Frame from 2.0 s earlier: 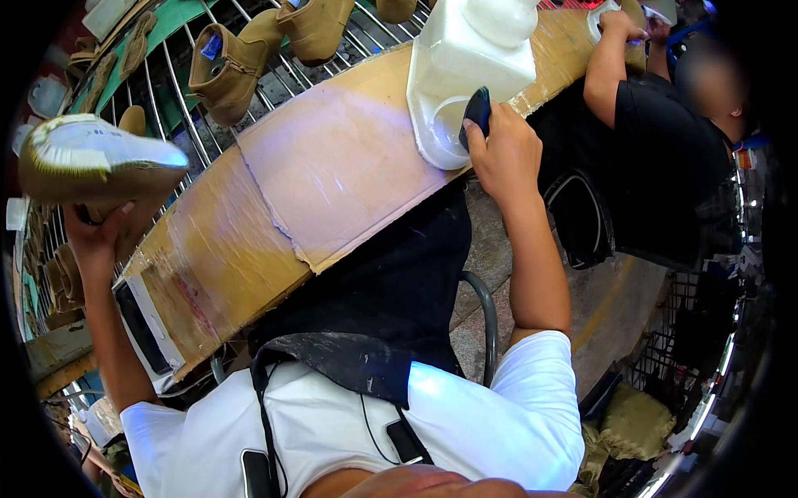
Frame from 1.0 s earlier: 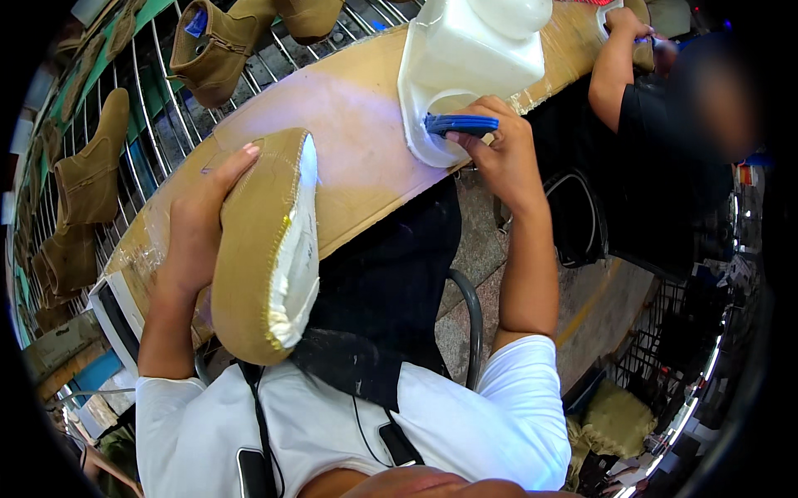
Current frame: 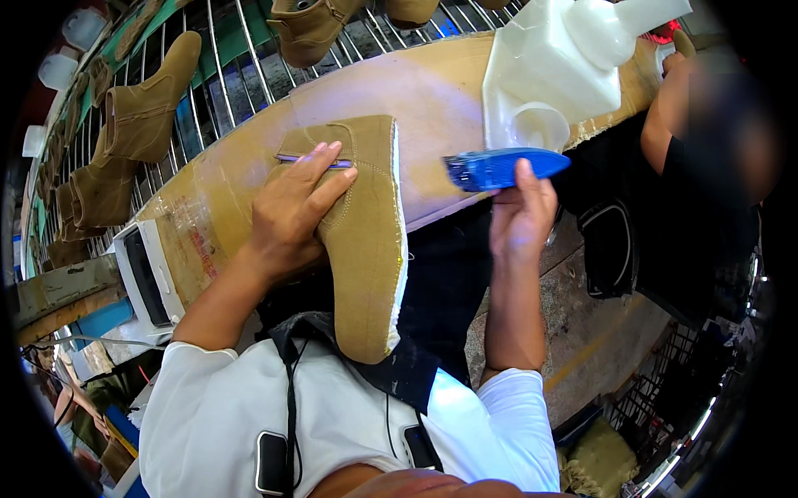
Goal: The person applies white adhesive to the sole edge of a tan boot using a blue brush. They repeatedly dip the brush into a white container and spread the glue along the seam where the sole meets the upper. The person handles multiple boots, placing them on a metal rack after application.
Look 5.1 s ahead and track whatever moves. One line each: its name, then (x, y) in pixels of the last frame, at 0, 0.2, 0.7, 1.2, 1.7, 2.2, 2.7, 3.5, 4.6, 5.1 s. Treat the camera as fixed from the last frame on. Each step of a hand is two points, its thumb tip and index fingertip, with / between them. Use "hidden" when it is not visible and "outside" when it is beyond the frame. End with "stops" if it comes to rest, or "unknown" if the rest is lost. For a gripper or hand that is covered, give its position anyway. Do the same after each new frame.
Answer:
blue glue brush: (504, 168) (448, 134) (456, 164) (459, 196) (492, 270) (510, 321) (542, 323) (581, 255) (624, 170) (565, 168)
tan suede boot: (358, 224) (359, 223) (360, 226) (361, 228) (366, 228) (379, 229) (400, 220) (421, 197) (406, 69) (347, 189)
left hand: (345, 211)/(352, 170) (345, 212)/(354, 174) (345, 215)/(355, 181) (346, 211)/(357, 176) (348, 212)/(363, 171) (343, 209)/(381, 163) (355, 198)/(392, 139) (352, 168)/(410, 107) (362, 132)/(371, 54) (333, 223)/(340, 134)
right hand: (525, 164)/(515, 161) (463, 124)/(455, 127) (463, 164)/(461, 157) (464, 200)/(460, 187) (507, 275)/(493, 242) (514, 359)/(505, 302) (589, 353)/(561, 298) (610, 294)/(585, 243) (628, 184)/(631, 164) (561, 172)/(567, 165)

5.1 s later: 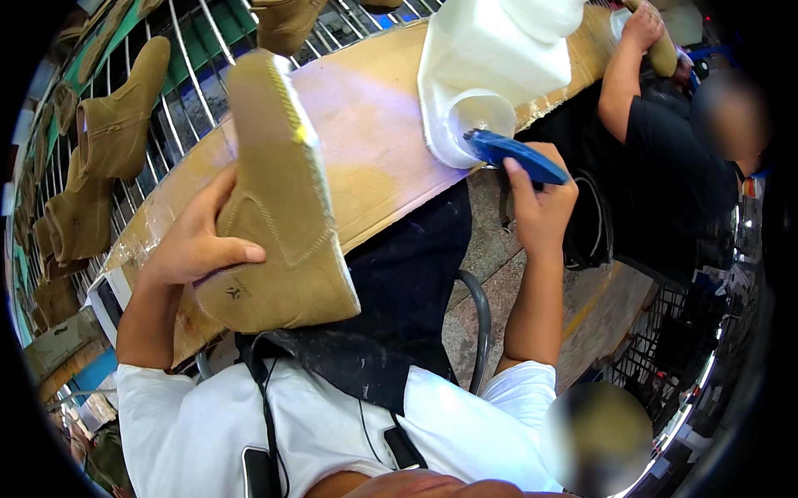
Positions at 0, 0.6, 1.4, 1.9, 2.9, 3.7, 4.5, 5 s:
blue glue brush: (515, 156) (455, 99) (485, 254) (465, 304) (503, 138) (478, 235) (499, 306) (513, 304)
tan suede boot: (279, 218) (325, 245) (323, 236) (318, 241) (305, 231) (305, 235) (289, 245) (281, 259)
left hand: (266, 259)/(268, 160) (308, 307)/(313, 187) (308, 306)/(308, 168) (303, 290)/(313, 159) (275, 219)/(296, 172) (278, 205)/(300, 173) (234, 184)/(289, 169) (280, 229)/(349, 212)
right hand: (510, 160)/(517, 151) (485, 90)/(470, 87) (498, 291)/(491, 229) (457, 329)/(476, 289) (510, 141)/(512, 130) (489, 257)/(481, 222) (517, 331)/(534, 298) (521, 319)/(543, 300)

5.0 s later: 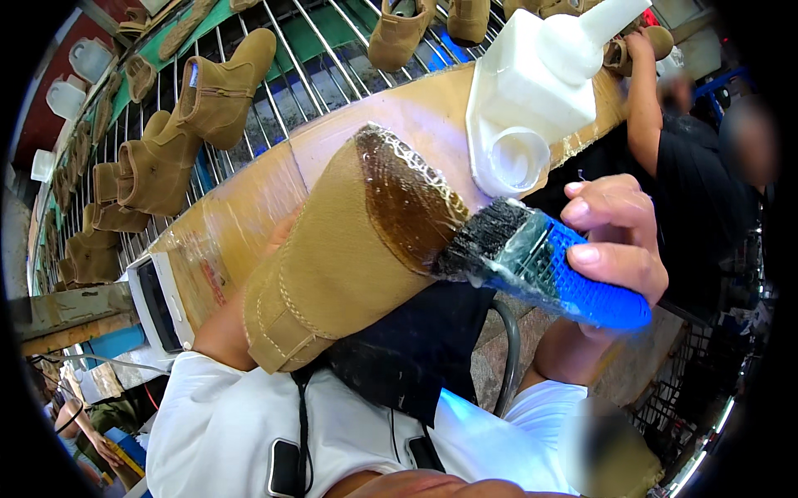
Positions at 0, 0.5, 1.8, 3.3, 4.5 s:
blue glue brush: (546, 265) (518, 221) (595, 226) (563, 226) (571, 207)
tan suede boot: (352, 247) (339, 242) (286, 42) stops
left hand: (356, 220)/(413, 215) (332, 230)/(390, 219) (300, 6)/(300, 18) (300, 68)/(269, 59) (260, 170)/(150, 60)
right hand: (552, 282)/(567, 256) (532, 239)/(526, 202) (609, 241)/(603, 227) (596, 238)/(581, 226) (590, 221)/(571, 211)

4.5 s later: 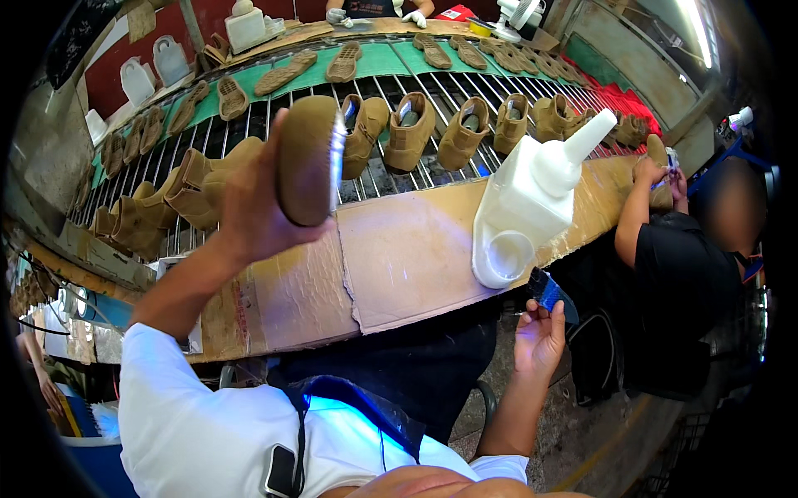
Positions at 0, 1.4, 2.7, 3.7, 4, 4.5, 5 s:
blue glue brush: (550, 294) (561, 272) (561, 284) (536, 247) (529, 248) (520, 243) (508, 246)
tan suede boot: (305, 162) (366, 227) (362, 260) (350, 256) (349, 276) (347, 305) (359, 316)
left hand: (327, 222)/(285, 113) (360, 268)/(356, 219) (356, 279)/(353, 221) (346, 273)/(343, 247) (347, 281)/(349, 249) (356, 270)/(361, 242) (368, 277)/(374, 249)
right hand: (564, 304)/(550, 297) (567, 273)/(567, 270) (577, 284)/(565, 283) (533, 248)/(544, 247) (525, 246)/(532, 249) (511, 244)/(520, 244) (500, 251)/(507, 244)

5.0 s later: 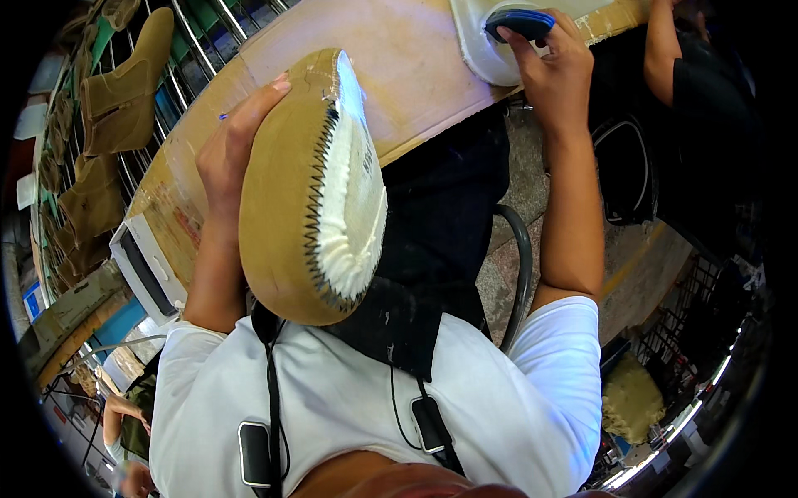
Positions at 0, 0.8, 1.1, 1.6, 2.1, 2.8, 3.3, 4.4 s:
blue glue brush: (519, 25) (581, 59) (503, 78) (407, 40) (439, 91) (447, 113) (475, 245) (516, 146)
tan suede boot: (309, 187) (327, 194) (330, 196) (330, 193) (333, 192) (337, 191) (340, 191) (360, 172)
left hand: (300, 124)/(284, 80) (311, 152)/(291, 115) (320, 162)/(306, 131) (320, 167)/(318, 143) (317, 164)/(322, 149) (319, 163)/(325, 145) (322, 159)/(328, 137) (321, 142)/(329, 83)
right hand: (508, 32)/(517, 23) (581, 51)/(575, 51) (523, 66)/(512, 64) (409, 28)/(408, 33) (439, 87)/(438, 68) (438, 116)/(443, 90) (472, 264)/(466, 205) (540, 188)/(520, 132)

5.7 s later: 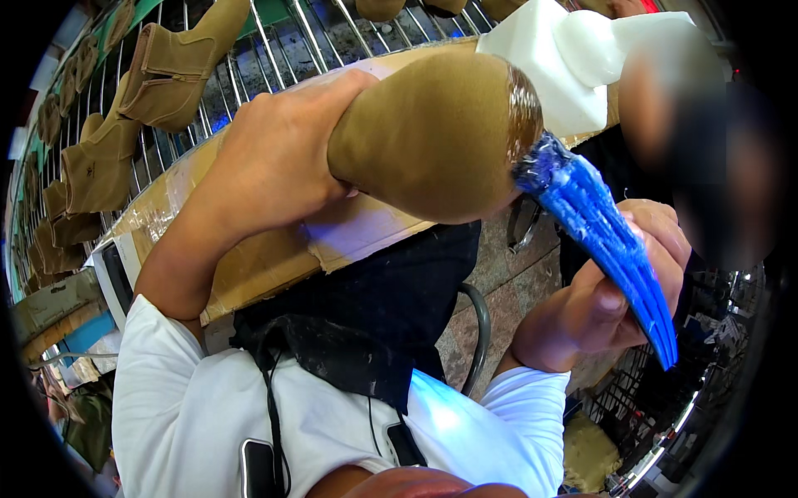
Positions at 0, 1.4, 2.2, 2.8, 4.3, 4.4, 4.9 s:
blue glue brush: (601, 237) (510, 181) (486, 300) (494, 314) (491, 248) (497, 270) (526, 332)
tan suede boot: (430, 137) (351, 258) (346, 254) (335, 256) (332, 244) (330, 244) (335, 252)
left hand: (356, 169)/(379, 89) (332, 326)/(326, 195) (339, 291)/(340, 158) (333, 269)/(343, 166) (330, 206)/(341, 172) (321, 202)/(337, 170) (304, 172)/(349, 170)
right hand: (605, 296)/(627, 221) (529, 185)/(523, 163) (484, 333)/(497, 283) (479, 342)/(498, 292) (493, 262)/(496, 233) (496, 287)/(499, 255) (514, 358)/(541, 314)

